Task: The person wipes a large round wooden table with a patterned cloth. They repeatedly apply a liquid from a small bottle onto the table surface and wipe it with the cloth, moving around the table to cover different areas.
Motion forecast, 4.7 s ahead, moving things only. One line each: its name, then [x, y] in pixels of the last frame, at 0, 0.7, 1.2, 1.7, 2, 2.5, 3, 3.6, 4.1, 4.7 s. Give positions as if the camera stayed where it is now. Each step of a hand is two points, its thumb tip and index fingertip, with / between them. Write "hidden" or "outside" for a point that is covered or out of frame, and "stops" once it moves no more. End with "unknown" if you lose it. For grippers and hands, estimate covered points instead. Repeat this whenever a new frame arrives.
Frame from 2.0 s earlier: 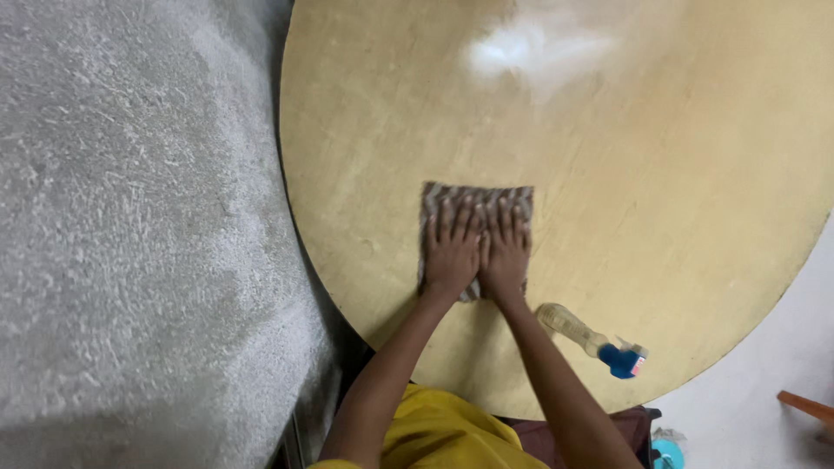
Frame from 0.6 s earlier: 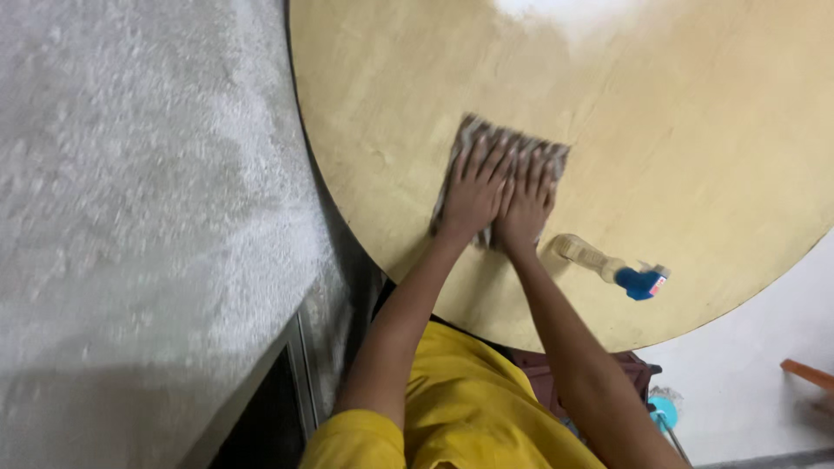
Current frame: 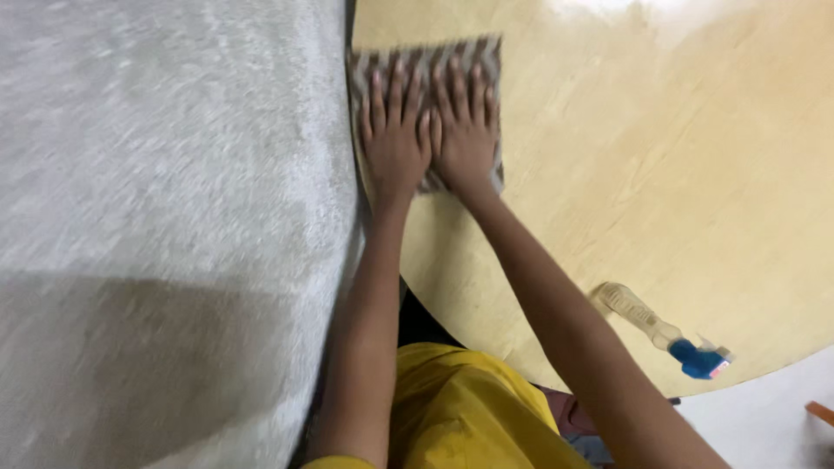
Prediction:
brown and white zigzag cloth: [427, 115] [531, 320] [569, 275] [631, 184] [648, 163] [650, 158] [651, 158] [648, 158] [644, 155] [596, 279]
clear spray bottle with blue nozzle: [658, 330] [658, 330] [681, 332] [723, 244] [730, 207] [718, 203] [723, 207] [747, 249] [755, 291] [737, 296]
left hand: [426, 109]/[412, 70] [535, 327]/[536, 293] [604, 269]/[605, 230] [661, 180]/[673, 133] [672, 163]/[682, 115] [672, 162]/[681, 113] [673, 161]/[684, 110] [671, 159]/[682, 110] [668, 158]/[680, 108] [610, 291]/[613, 257]
right hand: [434, 114]/[442, 72] [582, 340]/[595, 314] [686, 321]/[739, 297] [753, 203]/[755, 213] [777, 151]/[761, 177] [768, 151]/[753, 170] [781, 158]/[767, 179] [829, 224]/[814, 224] [802, 284]/[799, 287] [790, 299]/[788, 298]

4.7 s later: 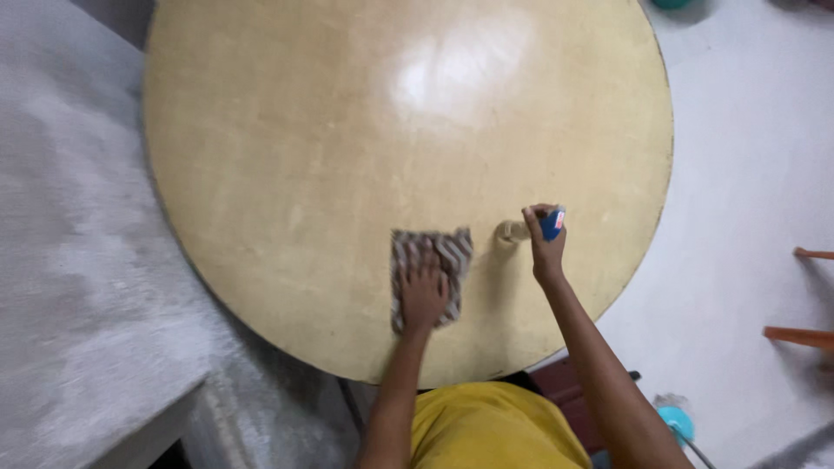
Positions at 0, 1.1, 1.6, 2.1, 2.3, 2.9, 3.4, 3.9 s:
brown and white zigzag cloth: [430, 274] [416, 343] [449, 336] [531, 396] [565, 427] [561, 249] [502, 174] [507, 213]
clear spray bottle with blue nozzle: [528, 228] [362, 244] stops
left hand: [445, 276]/[433, 252] [399, 392]/[376, 370] [447, 390]/[438, 375] [493, 409]/[487, 395] [519, 424]/[517, 411] [500, 292]/[503, 276] [525, 243]/[509, 229] [517, 227]/[492, 218]
right hand: [525, 213]/[530, 213] [430, 366]/[431, 329] [490, 363]/[471, 356] [574, 380]/[572, 374] [610, 397]/[609, 384] [611, 229]/[610, 218] [564, 205]/[556, 185] [515, 223]/[493, 208]

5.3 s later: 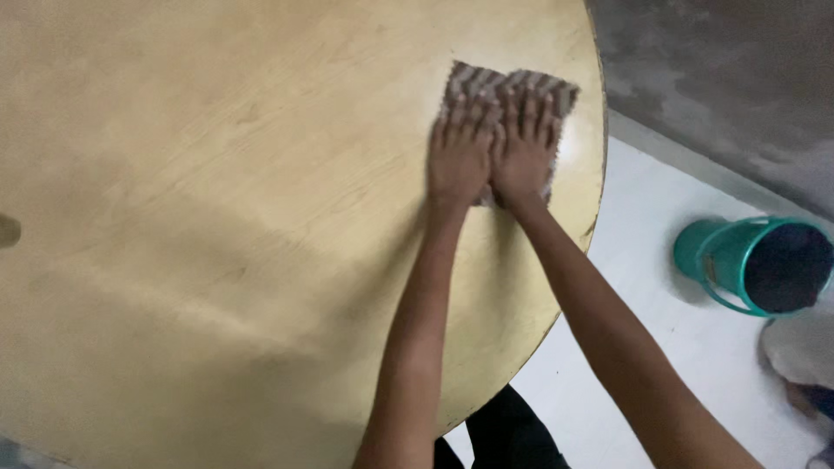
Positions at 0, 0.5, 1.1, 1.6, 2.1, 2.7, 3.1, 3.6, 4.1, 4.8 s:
brown and white zigzag cloth: [503, 133] [485, 266] [477, 45] [598, 135] outside [560, 125] [543, 51] [430, 160] [637, 139] [586, 279]
left hand: [491, 144]/[490, 104] [491, 284]/[475, 253] [466, 65]/[451, 30] [581, 129]/[559, 104] outside [567, 147]/[536, 139] [540, 68]/[522, 41] [434, 170]/[404, 170] [645, 149]/[623, 126] [608, 318]/[575, 312]
right hand: [499, 130]/[515, 94] [488, 271]/[485, 241] [469, 51]/[477, 7] [592, 126]/[579, 94] outside [562, 133]/[541, 105] [538, 54]/[532, 19] [428, 165]/[408, 139] [644, 136]/[638, 106] [650, 289]/[640, 259]

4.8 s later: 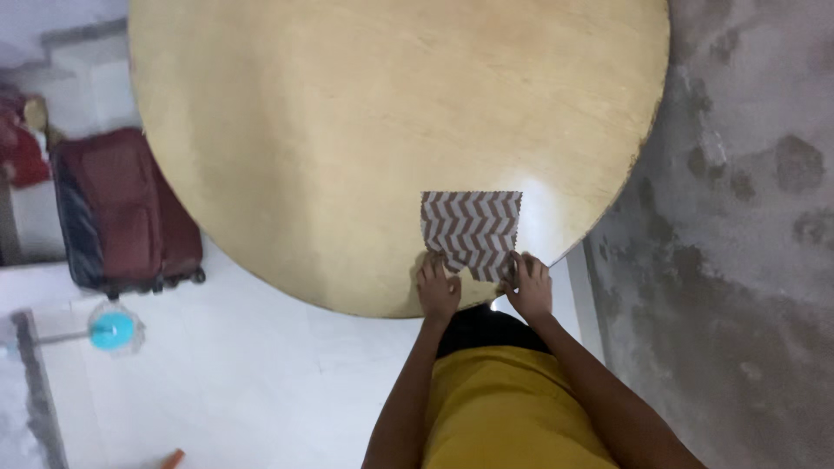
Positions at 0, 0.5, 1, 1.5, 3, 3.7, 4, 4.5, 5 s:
brown and white zigzag cloth: [470, 234] [479, 245] [439, 239] [313, 224] [175, 86] outside outside outside outside
left hand: [457, 276]/[440, 250] [463, 270]/[456, 270] [380, 241]/[377, 243] [259, 218]/[261, 215] [113, 33]/[122, 29] outside outside outside outside
right hand: [502, 284]/[517, 255] [483, 298]/[492, 291] [473, 268]/[464, 263] [331, 236]/[334, 233] [196, 69]/[194, 72] outside outside outside outside

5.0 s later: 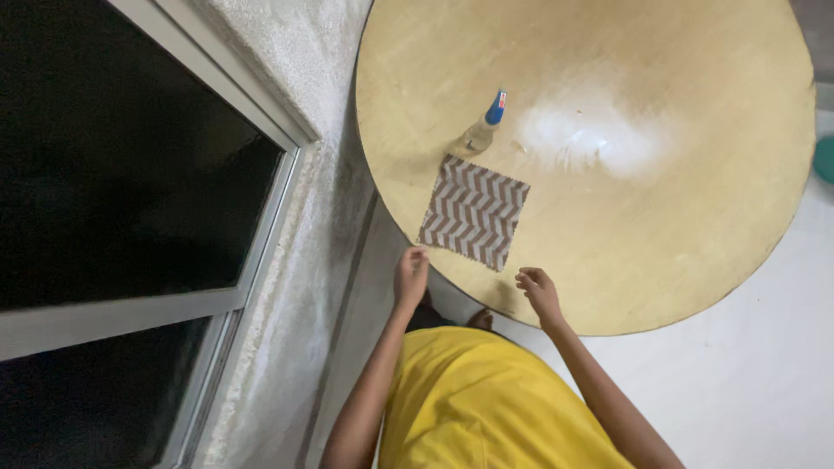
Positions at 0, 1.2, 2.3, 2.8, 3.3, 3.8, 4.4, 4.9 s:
brown and white zigzag cloth: [473, 212] [410, 149] [434, 140] [443, 143] [417, 138] [414, 113] [419, 110] [426, 110]
clear spray bottle with blue nozzle: [481, 130] [472, 100] [541, 183] [552, 221] [559, 229] stops
left hand: [427, 251]/[423, 247] [401, 162]/[407, 137] [456, 166]/[461, 134] [435, 166]/[435, 136] [402, 149]/[397, 119] [417, 110]/[412, 78] [416, 116]/[412, 83] [420, 121]/[421, 94]
right hand: [521, 274]/[520, 269] [450, 37]/[459, 28] [550, 146]/[553, 151] [547, 221]/[576, 216] [476, 210]/[479, 210] [429, 114]/[443, 93] [428, 161]/[436, 136] [433, 121]/[442, 97]

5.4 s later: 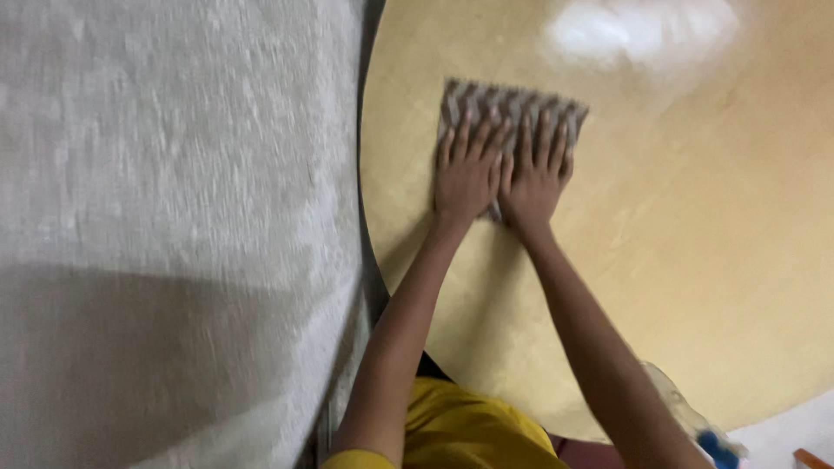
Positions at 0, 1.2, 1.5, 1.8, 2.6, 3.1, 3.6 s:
brown and white zigzag cloth: [508, 143] [581, 83] [469, 68] [507, 199] [599, 40] [587, 214] [690, 7]
left hand: [498, 158]/[501, 120] [576, 102]/[575, 65] [468, 82]/[454, 48] [519, 210]/[509, 175] [594, 44]/outside [584, 226]/[585, 192] [683, 29]/outside
right hand: [506, 156]/[527, 120] [580, 91]/[604, 61] [469, 86]/[481, 50] [519, 213]/[529, 186] [600, 48]/[626, 5] [592, 226]/[606, 202] [685, 20]/outside

